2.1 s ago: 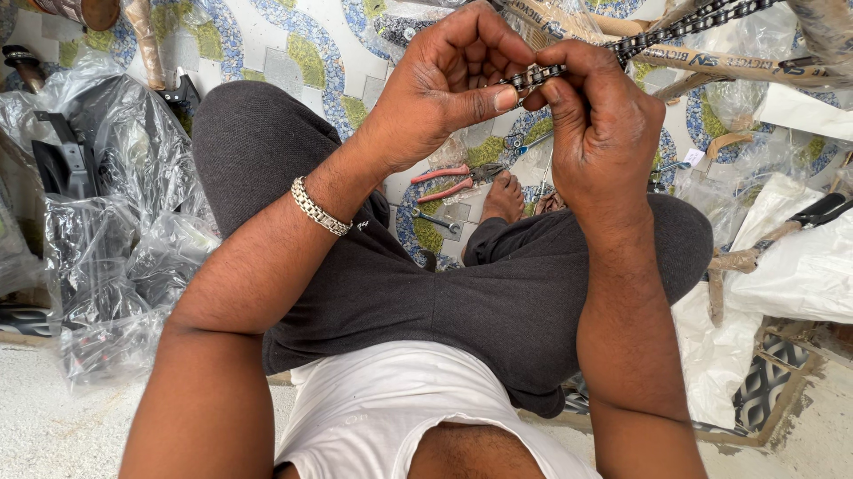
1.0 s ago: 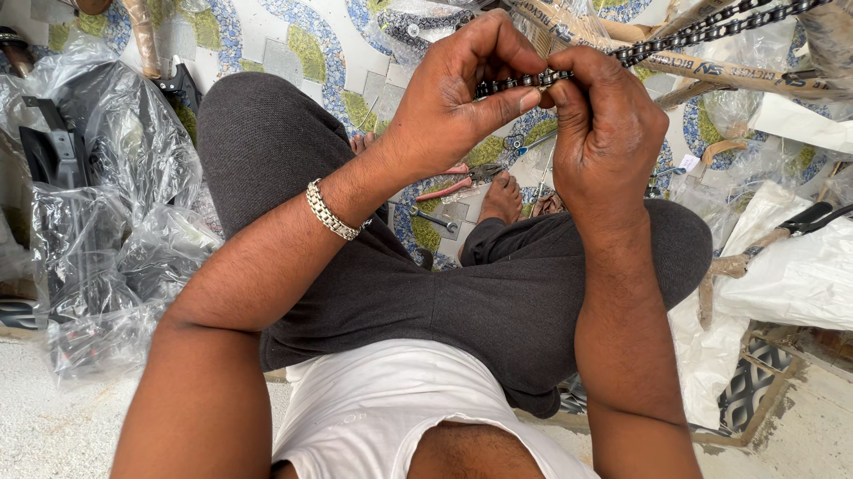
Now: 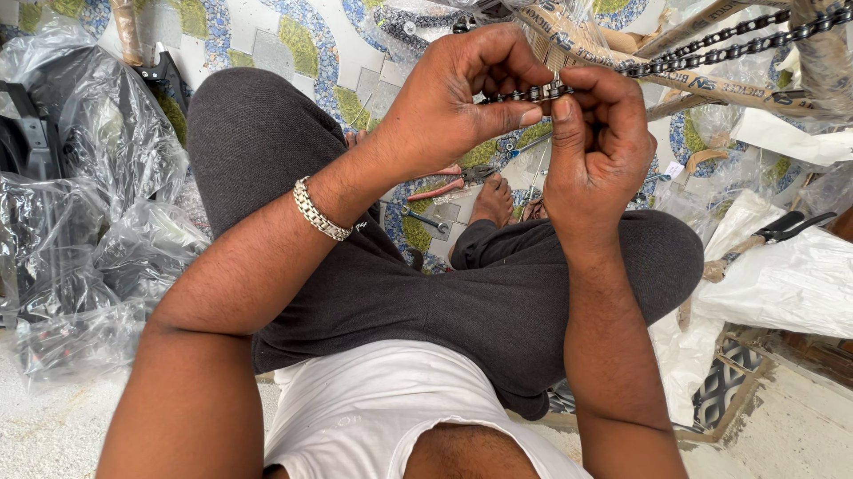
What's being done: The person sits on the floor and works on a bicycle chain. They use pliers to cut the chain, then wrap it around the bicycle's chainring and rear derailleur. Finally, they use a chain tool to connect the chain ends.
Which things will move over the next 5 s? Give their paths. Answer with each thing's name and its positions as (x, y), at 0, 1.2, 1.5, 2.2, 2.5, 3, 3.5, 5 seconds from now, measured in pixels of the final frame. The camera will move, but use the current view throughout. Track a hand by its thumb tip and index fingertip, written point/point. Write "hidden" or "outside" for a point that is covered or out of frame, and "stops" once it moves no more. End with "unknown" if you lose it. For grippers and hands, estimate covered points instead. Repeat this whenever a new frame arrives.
left hand: (538, 113)/(534, 87) (528, 119)/(534, 88) (528, 109)/(536, 85) (530, 107)/(531, 99) (526, 106)/(533, 95) (527, 109)/(539, 91) (533, 112)/(548, 89) (539, 113)/(554, 96)
right hand: (558, 96)/(570, 81) (555, 97)/(564, 86) (555, 98)/(563, 87) (543, 98)/(559, 80) (543, 100)/(563, 79) (547, 101)/(569, 93) stops

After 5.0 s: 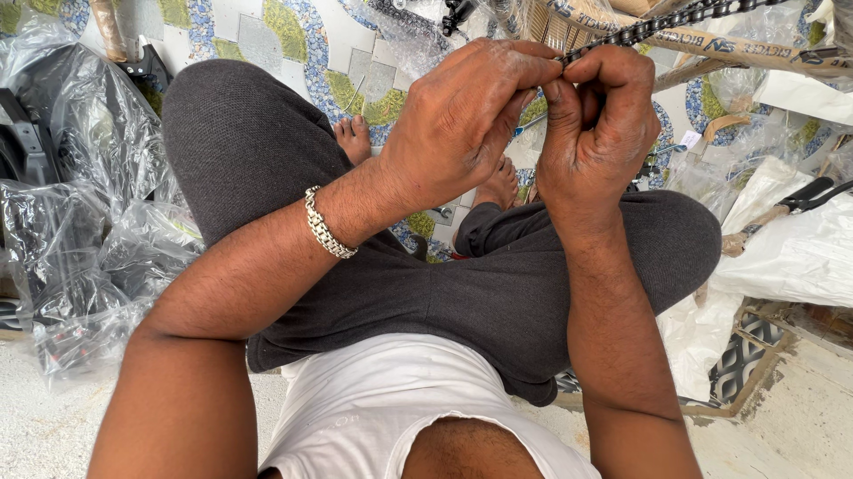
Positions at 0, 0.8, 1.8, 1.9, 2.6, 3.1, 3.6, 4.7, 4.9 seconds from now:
black metal bicycle chain: (632, 33) (630, 31) (614, 54) (617, 53) (624, 55) (634, 56) stops
right hand: (550, 74)/(571, 71) (543, 73)/(574, 76) (540, 80)/(558, 71) (541, 83)/(546, 80) (567, 96)/(594, 93) (548, 125)/(580, 98) (542, 122)/(554, 110) (551, 107)/(584, 121) (546, 107)/(582, 122)

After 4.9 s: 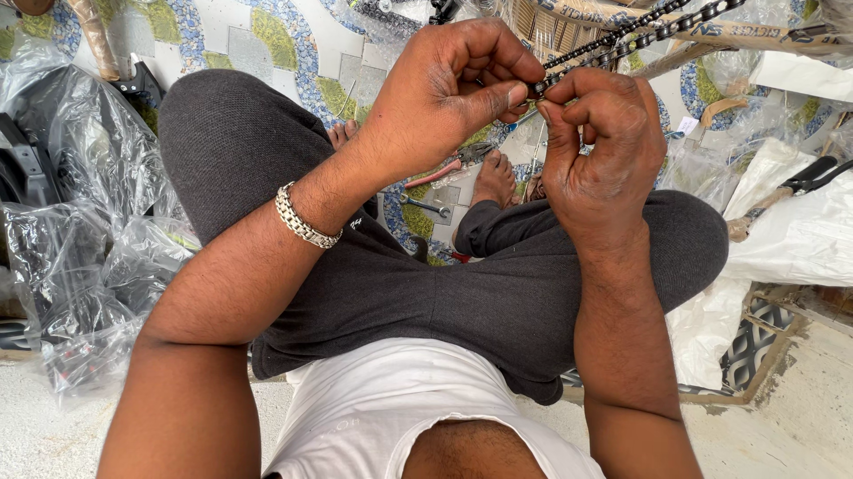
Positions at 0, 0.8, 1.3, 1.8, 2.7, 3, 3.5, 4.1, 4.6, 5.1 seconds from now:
black metal bicycle chain: (624, 48) (551, 85) (542, 83) (543, 89) (544, 80) (544, 82) (534, 94) (537, 102) stops
left hand: (524, 89)/(532, 76) (521, 107)/(525, 84) (519, 102)/(522, 82) (524, 101)/(523, 77) (516, 103)/(519, 76) (508, 102)/(514, 80) (508, 111)/(517, 80) (500, 122)/(514, 83) (507, 128)/(515, 82) (508, 127)/(515, 83)
right hand: (538, 99)/(574, 112) (534, 99)/(552, 62) (538, 90)/(547, 61) (533, 86)/(543, 73) (545, 82)/(546, 68) (549, 92)/(550, 60) (552, 104)/(545, 69) (537, 116)/(546, 84) (542, 116)/(545, 85) (543, 111)/(546, 84)

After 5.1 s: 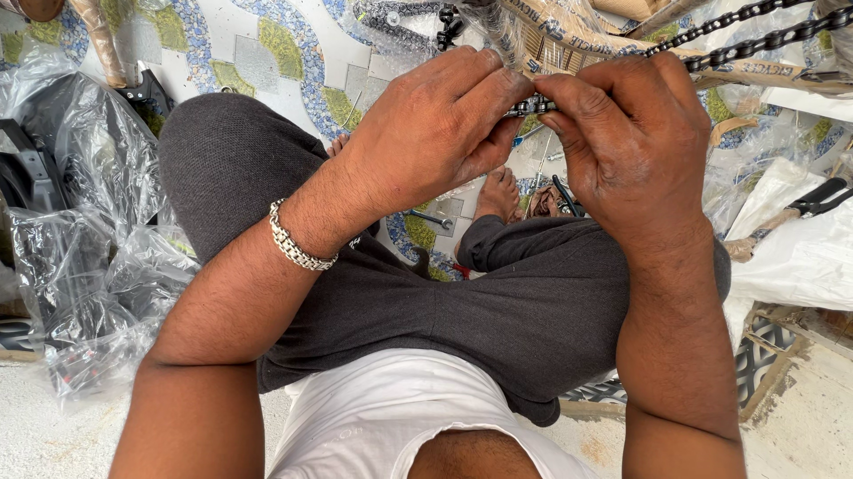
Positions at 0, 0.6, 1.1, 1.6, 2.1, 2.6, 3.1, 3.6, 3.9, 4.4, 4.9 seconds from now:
black metal bicycle chain: (541, 104) (542, 100) (542, 98) (544, 98) (545, 98) (552, 98) (545, 91) (545, 81) (545, 75) (553, 70) (605, 63)
left hand: (510, 130)/(516, 86) (503, 121)/(516, 79) (508, 121)/(514, 79) (507, 122)/(513, 86) (525, 123)/(516, 82) (514, 108)/(522, 74) (512, 97)/(525, 73) (523, 92)/(524, 64) (516, 94)/(524, 60) (519, 86)/(528, 68) (534, 98)/(540, 105)
right hand: (546, 113)/(549, 87) (554, 107)/(552, 82) (554, 111)/(554, 83) (557, 110)/(554, 85) (563, 106)/(555, 83) (571, 102)/(569, 86) (560, 87)/(560, 71) (570, 77)/(562, 60) (566, 80)/(562, 61) (562, 70)/(561, 49) (576, 154)/(563, 148)

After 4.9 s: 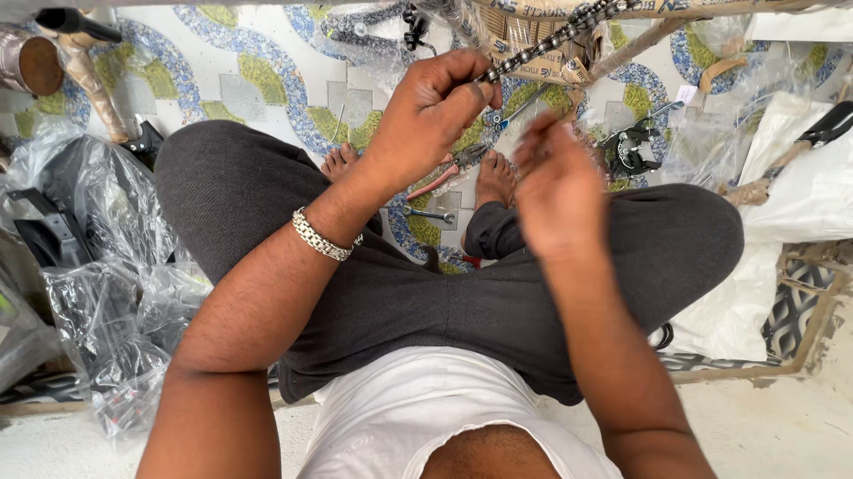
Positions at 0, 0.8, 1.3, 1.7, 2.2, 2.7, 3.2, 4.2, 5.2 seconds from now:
black metal bicycle chain: (546, 44) (555, 55) (555, 54) (552, 54) (551, 54) (553, 55) (554, 57) (560, 58) (566, 50)
left hand: (485, 89)/(493, 94) (492, 96)/(502, 100) (498, 102)/(507, 100) (502, 114)/(499, 107) (499, 107)/(494, 108) (499, 111)/(499, 109) (499, 109)/(499, 107) (492, 92)/(496, 112) (489, 108)/(491, 112)
right hand: (541, 136)/(528, 133) (536, 144)/(553, 123) (529, 123)/(540, 107) (520, 110)/(535, 100) (510, 131)/(538, 97) (511, 128)/(546, 102) (524, 124)/(525, 117) (516, 110)/(517, 105) (443, 156)/(445, 152)

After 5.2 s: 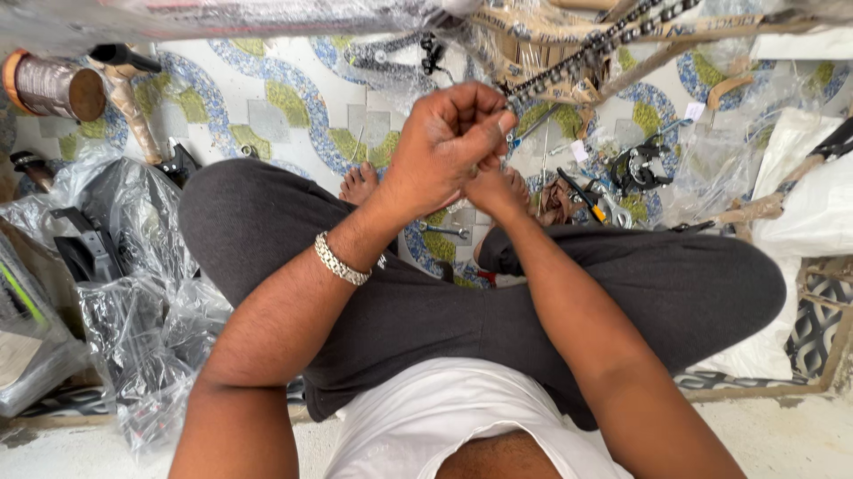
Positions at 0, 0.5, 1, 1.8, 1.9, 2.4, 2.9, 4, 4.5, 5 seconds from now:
black metal bicycle chain: (584, 59) (635, 28) (637, 34) (621, 22) (624, 23) (624, 20) (629, 24) (622, 30) (616, 30) (616, 35)
pink-handled pliers: hidden hidden hidden (588, 155) (644, 148) (625, 160) (622, 149) (636, 166) (601, 189) (554, 199)
left hand: (506, 119)/(507, 122) (513, 112)/(517, 117) (513, 116)/(519, 126) (501, 96)/(507, 111) (504, 96)/(511, 111) (504, 99)/(512, 110) (504, 104)/(511, 111) (516, 115)/(518, 123) (507, 115)/(527, 91) (501, 124)/(526, 91)
right hand: (455, 161)/(458, 156) (445, 143)/(438, 145) (475, 141)/(463, 139) (562, 188)/(569, 163) (586, 207)/(604, 162) (640, 205)/(640, 147) (681, 207)/(659, 156) (672, 208)/(667, 168) (596, 269)/(597, 190) (536, 273)/(539, 200)

